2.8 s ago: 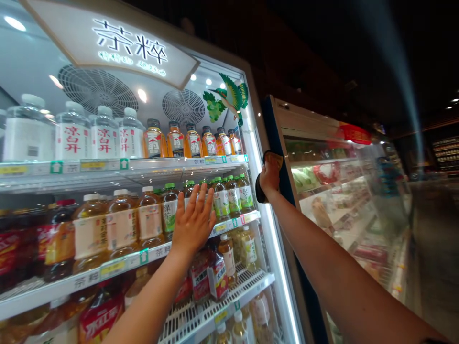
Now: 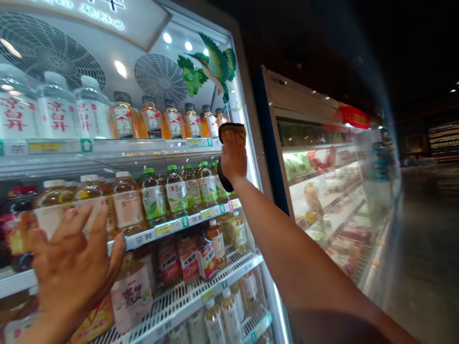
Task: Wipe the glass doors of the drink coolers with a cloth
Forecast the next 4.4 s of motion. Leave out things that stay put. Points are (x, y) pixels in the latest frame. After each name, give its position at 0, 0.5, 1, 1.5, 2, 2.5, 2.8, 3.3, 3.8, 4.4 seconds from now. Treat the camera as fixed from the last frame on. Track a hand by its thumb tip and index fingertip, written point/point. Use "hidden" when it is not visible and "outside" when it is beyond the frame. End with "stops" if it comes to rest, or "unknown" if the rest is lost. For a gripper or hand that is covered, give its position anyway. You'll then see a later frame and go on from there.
yellow and dark gray cloth: (231, 151) (261, 180) (260, 175) (254, 173) (237, 171) (209, 174) (180, 169) (159, 174) (145, 174) (62, 175)
left hand: (112, 254)/(86, 214) (137, 249)/(127, 220) (142, 244)/(134, 217) (144, 246)/(133, 221) (145, 246)/(134, 222) (144, 249)/(132, 224) (144, 251)/(135, 224) (130, 252)/(120, 222) (167, 196)/(164, 167) (120, 192)/(100, 157)
right hand: (224, 146)/(222, 133) (256, 173)/(254, 162) (253, 168)/(252, 156) (244, 168)/(242, 155) (227, 169)/(219, 155) (204, 182)/(191, 169) (172, 179)/(158, 161) (144, 172)/(141, 149) (181, 164)/(175, 154) (167, 197)/(156, 174)

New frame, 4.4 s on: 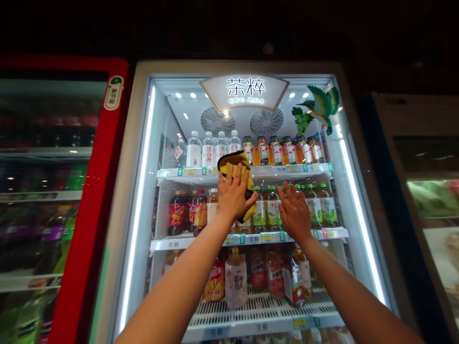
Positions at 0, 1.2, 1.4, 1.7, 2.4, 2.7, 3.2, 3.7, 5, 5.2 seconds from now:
yellow and dark gray cloth: (236, 182) (238, 186) (247, 194) (240, 180) (246, 205) (215, 192) (195, 203) (191, 197) (133, 195) (145, 210)
left hand: (258, 195)/(251, 172) (262, 183)/(251, 165) (267, 200)/(260, 178) (251, 194)/(257, 180) (257, 220)/(259, 203) (233, 206)/(228, 187) (210, 215)/(210, 199) (205, 208)/(203, 192) (147, 205)/(146, 189) (155, 224)/(157, 206)

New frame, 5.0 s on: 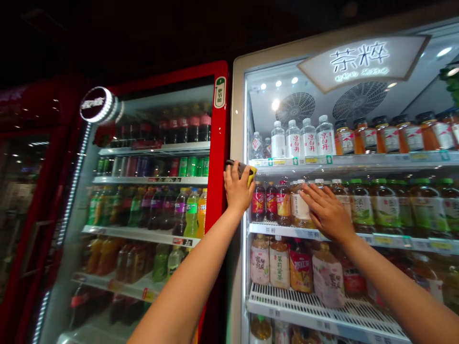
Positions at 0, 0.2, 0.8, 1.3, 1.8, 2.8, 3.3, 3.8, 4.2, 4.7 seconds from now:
yellow and dark gray cloth: (241, 174) (250, 187) (245, 194) (243, 191) (245, 190) (277, 191) (299, 182) (331, 196) (374, 216) (403, 217)
left hand: (253, 183)/(251, 169) (260, 200)/(262, 184) (254, 206)/(254, 190) (254, 202)/(252, 187) (257, 199)/(254, 185) (292, 201)/(289, 184) (315, 196)/(315, 177) (342, 216)/(347, 195) (382, 241)/(405, 224) (410, 241)/(436, 231)
right hand: (309, 208)/(298, 191) (311, 208)/(299, 191) (311, 208)/(299, 191) (310, 208)/(299, 190) (310, 208)/(299, 190) (361, 211)/(352, 191) (396, 218)/(373, 197) (432, 230)/(413, 203) outside/(438, 211) outside

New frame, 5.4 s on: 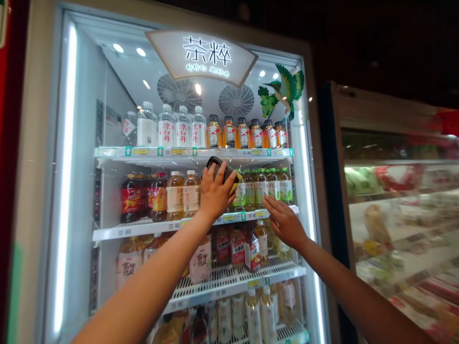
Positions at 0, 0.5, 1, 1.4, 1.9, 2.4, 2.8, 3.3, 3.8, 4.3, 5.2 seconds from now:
yellow and dark gray cloth: (223, 174) (245, 190) (266, 202) (290, 208) (308, 202) (319, 204) (322, 209) (320, 214) (314, 224) (296, 229) (257, 236)
left hand: (234, 192)/(237, 175) (250, 206)/(259, 192) (269, 220)/(281, 209) (292, 224)/(303, 214) (307, 213)/(321, 204) (321, 221)/(332, 209) (324, 225)/(334, 213) (335, 236)/(334, 216) (322, 234)/(327, 226) (300, 240)/(311, 229) (262, 246)/(270, 230)
right hand: (274, 217)/(261, 199) (302, 214)/(290, 198) (310, 218)/(297, 204) (323, 217)/(309, 204) (331, 223)/(317, 210) (352, 224)/(338, 207) (358, 227)/(345, 210) (359, 227)/(348, 211) (356, 227)/(343, 213) (336, 229)/(325, 213) (310, 243)/(301, 225)

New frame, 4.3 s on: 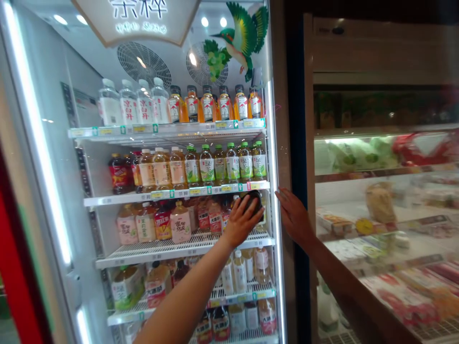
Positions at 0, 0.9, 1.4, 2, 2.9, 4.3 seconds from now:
yellow and dark gray cloth: (250, 205) (207, 211) (195, 212) (195, 201) (185, 221) (136, 232)
left hand: (253, 216)/(263, 207) (214, 220)/(218, 206) (201, 223)/(203, 209) (195, 216)/(201, 204) (185, 232)/(194, 225) (141, 247)/(144, 232)
right hand: (283, 207)/(273, 191) (264, 219)/(253, 202) (229, 217)/(218, 202) (229, 217)/(220, 204) (229, 218)/(217, 204) (172, 228)/(158, 214)

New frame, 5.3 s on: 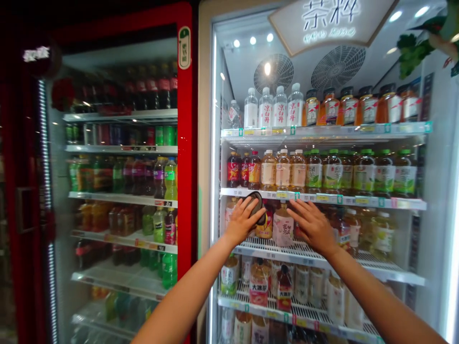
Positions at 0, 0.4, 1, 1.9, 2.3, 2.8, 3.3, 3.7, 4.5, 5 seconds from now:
yellow and dark gray cloth: (255, 207) (234, 211) (210, 196) (208, 245) (214, 201) (237, 201) (241, 200) (252, 207) (290, 206) (302, 202)
left hand: (253, 223)/(264, 209) (239, 224)/(244, 207) (218, 206)/(213, 190) (216, 248)/(209, 236) (225, 209)/(218, 196) (244, 212)/(240, 196) (251, 210)/(244, 195) (258, 220)/(259, 204) (296, 221)/(301, 204) (308, 219)/(313, 200)
right hand: (301, 222)/(286, 208) (268, 214)/(253, 207) (268, 215)/(253, 206) (267, 216)/(254, 206) (267, 215)/(253, 206) (282, 228)/(265, 220) (309, 237)/(292, 224) (315, 239)/(299, 228) (346, 246)/(325, 232) (366, 248)/(346, 231)

